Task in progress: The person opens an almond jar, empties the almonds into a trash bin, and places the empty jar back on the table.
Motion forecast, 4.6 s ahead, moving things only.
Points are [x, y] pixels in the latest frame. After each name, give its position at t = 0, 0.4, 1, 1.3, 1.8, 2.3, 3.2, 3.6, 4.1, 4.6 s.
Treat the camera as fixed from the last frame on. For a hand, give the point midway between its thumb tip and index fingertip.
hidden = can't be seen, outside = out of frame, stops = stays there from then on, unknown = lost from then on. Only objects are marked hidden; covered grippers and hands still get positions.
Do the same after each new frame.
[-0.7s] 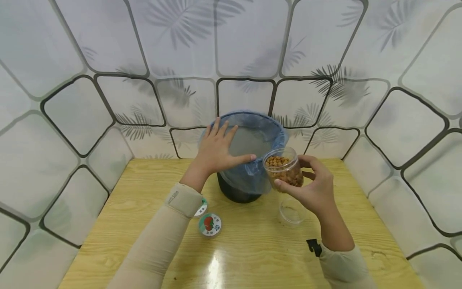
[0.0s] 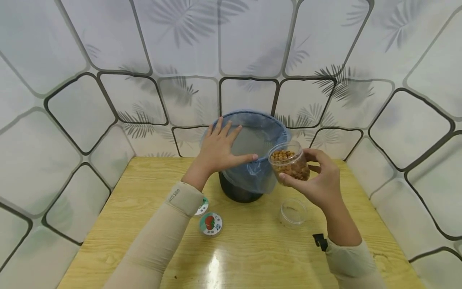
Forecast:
clear plastic almond jar: [289, 164] [293, 156] [296, 147] [298, 144] [297, 141] [295, 134] [290, 131] stops
right hand: [291, 164] [294, 156] [296, 148] [297, 145] [296, 141] [291, 136] [289, 132] stops

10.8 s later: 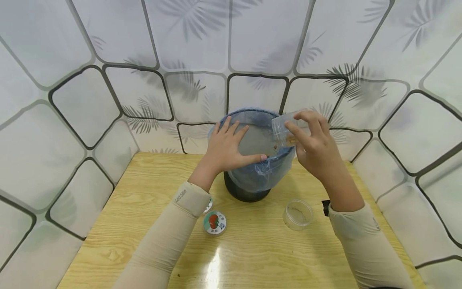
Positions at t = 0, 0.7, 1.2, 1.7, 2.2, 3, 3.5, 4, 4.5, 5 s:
clear plastic almond jar: [291, 128] [288, 127] [287, 127] [289, 128] [297, 127] [322, 142] [326, 162] [322, 176] [319, 182] [318, 187]
right hand: [294, 130] [293, 129] [291, 130] [293, 128] [300, 126] [322, 140] [325, 161] [320, 177] [318, 183] [318, 186]

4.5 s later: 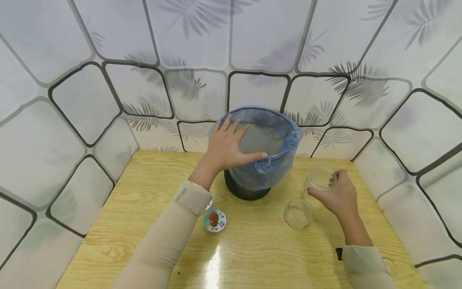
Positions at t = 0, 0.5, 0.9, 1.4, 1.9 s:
clear plastic almond jar: [320, 181] [318, 186] [318, 189] stops
right hand: [319, 182] [318, 185] [319, 189] stops

